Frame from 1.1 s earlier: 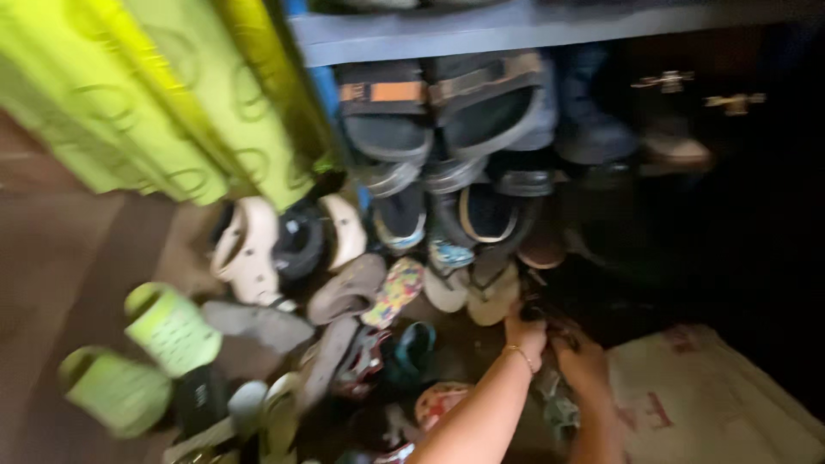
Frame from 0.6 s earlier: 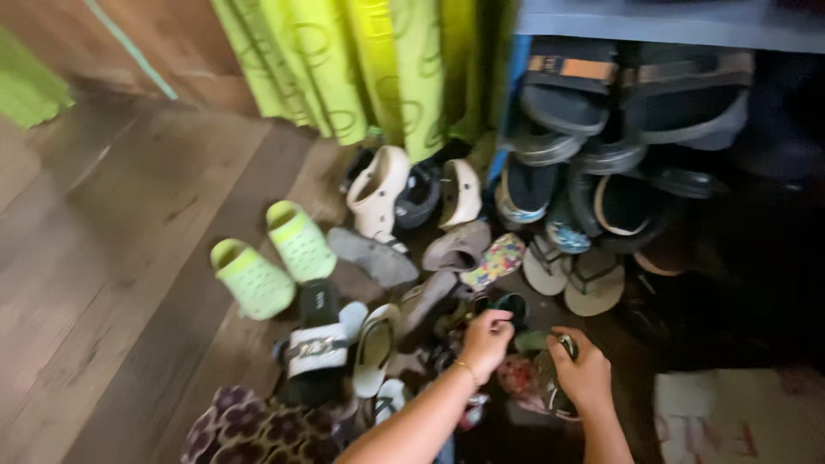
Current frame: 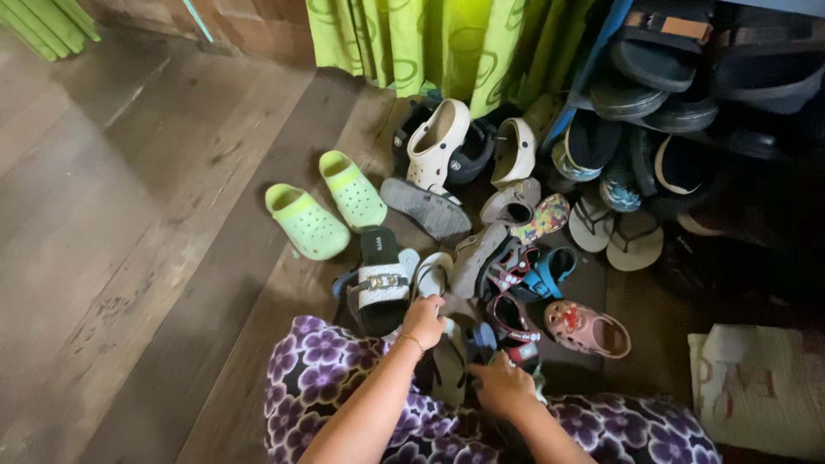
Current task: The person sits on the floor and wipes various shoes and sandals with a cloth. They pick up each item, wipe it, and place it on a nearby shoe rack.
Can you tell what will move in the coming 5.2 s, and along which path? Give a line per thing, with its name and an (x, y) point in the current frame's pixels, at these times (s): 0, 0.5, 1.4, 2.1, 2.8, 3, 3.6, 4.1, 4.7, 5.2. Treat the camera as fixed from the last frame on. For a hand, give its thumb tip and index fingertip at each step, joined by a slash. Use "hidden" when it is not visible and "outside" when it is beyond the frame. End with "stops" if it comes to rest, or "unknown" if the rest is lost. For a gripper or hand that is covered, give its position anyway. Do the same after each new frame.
pale green wiping cloth: (532, 384) (518, 380) (510, 347) (534, 366) (550, 380) (567, 380) (609, 398) (671, 353) (638, 306) (547, 287)
black slide sandal with silver band: (382, 280) (382, 280) (431, 303) (500, 319) (532, 339) (548, 339) (582, 357) (632, 315) (602, 272) (514, 252)
small pink clog: hidden hidden (370, 318) (373, 315) (424, 303) (460, 288) (494, 319) (548, 266) (547, 254) (477, 269)
olive-beige flip-flop: (450, 361) (460, 360) (468, 351) (468, 351) (468, 351) (468, 351) (468, 351) hidden hidden hidden
left hand: (445, 318)/(442, 305) (448, 324)/(455, 315) (451, 306)/(436, 285) (430, 318)/(436, 306) (435, 295)/(426, 271) (459, 301)/(466, 288) (487, 322)/(482, 271) (553, 273)/(546, 263) (542, 207)/(536, 202) (432, 188)/(425, 184)
right hand: (482, 387)/(469, 363) (511, 340)/(511, 315) (500, 312)/(509, 299) (504, 324)/(508, 299) (523, 344)/(546, 325) (538, 347)/(562, 324) (578, 359)/(603, 329) (629, 316)/(647, 292) (604, 276)/(617, 268) (519, 256)/(534, 244)

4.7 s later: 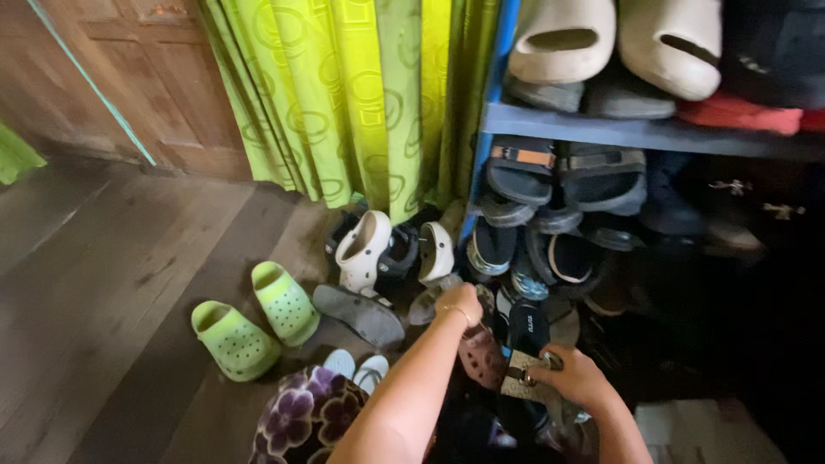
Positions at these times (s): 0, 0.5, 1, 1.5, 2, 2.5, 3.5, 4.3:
pale green wiping cloth: (565, 397) (482, 387) (368, 338) (399, 325) (452, 318) (497, 325) (557, 344) (549, 368)
lime green clog: (285, 303) (285, 303) (291, 306) (294, 279) (412, 317) (445, 349) (441, 382) (453, 399)
black slide sandal with silver band: (526, 367) (447, 355) (450, 383) stops
small pink clog: (480, 352) (417, 374) hidden hidden hidden hidden hidden hidden
left hand: (470, 305)/(466, 300) (372, 293)/(366, 289) (297, 302)/(286, 284) (290, 300)/(286, 289) (434, 324)/(427, 309) (463, 349)/(477, 354) (470, 415)/(476, 413) (470, 389)/(490, 373)
right hand: (530, 370)/(542, 359) (453, 358)/(467, 344) (354, 321)/(365, 303) (394, 309)/(398, 296) (437, 309)/(463, 276) (500, 347)/(499, 311) (557, 341)/(569, 311) (531, 366)/(562, 344)

